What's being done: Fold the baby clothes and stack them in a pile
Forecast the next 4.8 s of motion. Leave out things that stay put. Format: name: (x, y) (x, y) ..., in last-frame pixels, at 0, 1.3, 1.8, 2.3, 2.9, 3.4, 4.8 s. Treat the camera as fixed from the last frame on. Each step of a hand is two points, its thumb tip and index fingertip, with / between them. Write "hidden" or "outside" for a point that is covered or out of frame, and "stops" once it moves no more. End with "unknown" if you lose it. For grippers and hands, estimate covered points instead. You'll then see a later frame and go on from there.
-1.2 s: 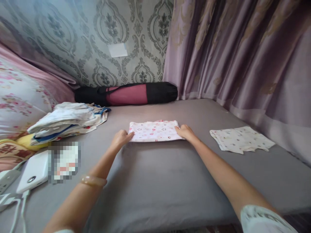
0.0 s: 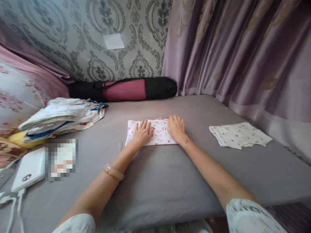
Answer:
left hand: (153, 129)/(151, 123) (148, 129)/(141, 123) (143, 128)/(136, 124) (139, 128)/(132, 123) (141, 129)/(138, 123) (145, 129)/(142, 123) (154, 126)/(154, 121)
right hand: (169, 121)/(168, 120) (159, 128)/(162, 121) (165, 126)/(169, 120) (167, 125)/(173, 120) (167, 128)/(169, 121) (164, 128)/(166, 120) (157, 126)/(156, 120)

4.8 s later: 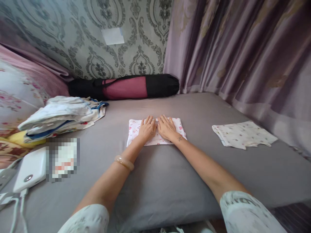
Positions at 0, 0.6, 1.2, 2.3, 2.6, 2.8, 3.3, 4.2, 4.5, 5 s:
left hand: (156, 126)/(155, 121) (154, 125)/(152, 120) (147, 125)/(145, 120) (138, 134)/(136, 128) (136, 134)/(135, 128) (135, 133)/(134, 128) (133, 133)/(134, 127) (127, 132)/(129, 127) (126, 131)/(128, 127) (123, 127)/(129, 129)
right hand: (159, 125)/(158, 120) (160, 123)/(161, 116) (167, 122)/(170, 116) (158, 127)/(160, 120) (156, 128)/(158, 121) (155, 128)/(157, 121) (147, 128)/(149, 122) (134, 129)/(136, 122) (134, 130)/(136, 122) (127, 133)/(127, 126)

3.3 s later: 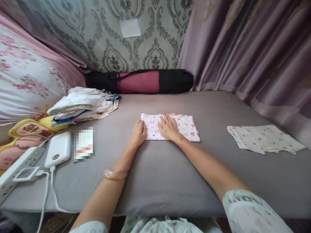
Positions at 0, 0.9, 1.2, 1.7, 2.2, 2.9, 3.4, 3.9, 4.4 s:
white baby shirt with pink print and pink collar: (169, 127) (169, 127) (169, 127) (169, 127) (169, 127) (169, 127) (170, 128) (174, 126) (179, 100)
left hand: (145, 126)/(146, 121) (139, 124)/(142, 120) (139, 124)/(141, 120) (137, 120)/(141, 123) (151, 127)/(151, 121) (152, 118)/(153, 117) (152, 119)/(153, 117) (153, 120)/(153, 119) (150, 95)/(149, 93)
right hand: (159, 123)/(161, 117) (147, 122)/(149, 116) (147, 123)/(149, 116) (139, 126)/(139, 119) (162, 122)/(161, 115) (186, 120)/(181, 116) (188, 119)/(185, 118) (191, 117)/(189, 116) (203, 99)/(201, 93)

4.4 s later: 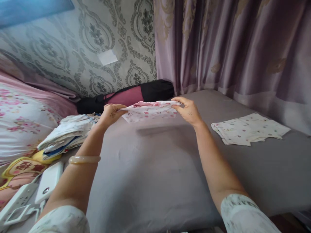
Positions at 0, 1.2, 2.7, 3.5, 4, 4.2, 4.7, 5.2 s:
white baby shirt with pink print and pink collar: (150, 111) (153, 133) stops
left hand: (127, 111)/(127, 110) (141, 130)/(143, 125) (152, 127)/(149, 123) (143, 128)/(138, 126) (139, 127)/(136, 126) (138, 126)/(137, 123) (131, 127)/(132, 122) (129, 127)/(130, 123)
right hand: (173, 106)/(171, 101) (159, 125)/(160, 120) (161, 127)/(161, 122) (166, 125)/(168, 121) (168, 123)/(171, 119) (161, 123)/(163, 118) (152, 129)/(154, 123) (146, 132)/(149, 126)

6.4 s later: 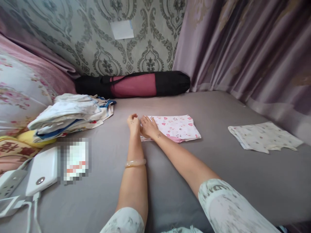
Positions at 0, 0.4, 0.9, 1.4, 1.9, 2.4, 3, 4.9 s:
white baby shirt with pink print and pink collar: (169, 128) (169, 128) (169, 128) (169, 128) (169, 128) (169, 128) (169, 128) (263, 132)
left hand: (136, 119)/(137, 114) (139, 118)/(140, 112) (166, 124)/(164, 120) (160, 122)/(156, 118) (169, 124)/(164, 118) (171, 124)/(166, 119) (145, 124)/(142, 127) (230, 123)/(221, 121)
right hand: (139, 125)/(141, 119) (154, 115)/(153, 110) (170, 127)/(168, 121) (182, 122)/(183, 117) (177, 125)/(176, 118) (176, 125)/(174, 119) (189, 124)/(190, 127) (277, 127)/(279, 127)

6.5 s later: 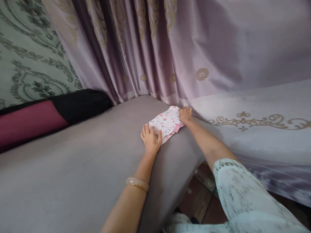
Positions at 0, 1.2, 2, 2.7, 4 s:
left hand: (160, 132)/(155, 127) (147, 131)/(148, 126) (97, 154)/(92, 150) (71, 163)/(74, 158) unknown
right hand: (180, 112)/(178, 111) (156, 122)/(157, 119) (151, 131)/(147, 126) (95, 155)/(97, 147) (82, 162)/(87, 152)

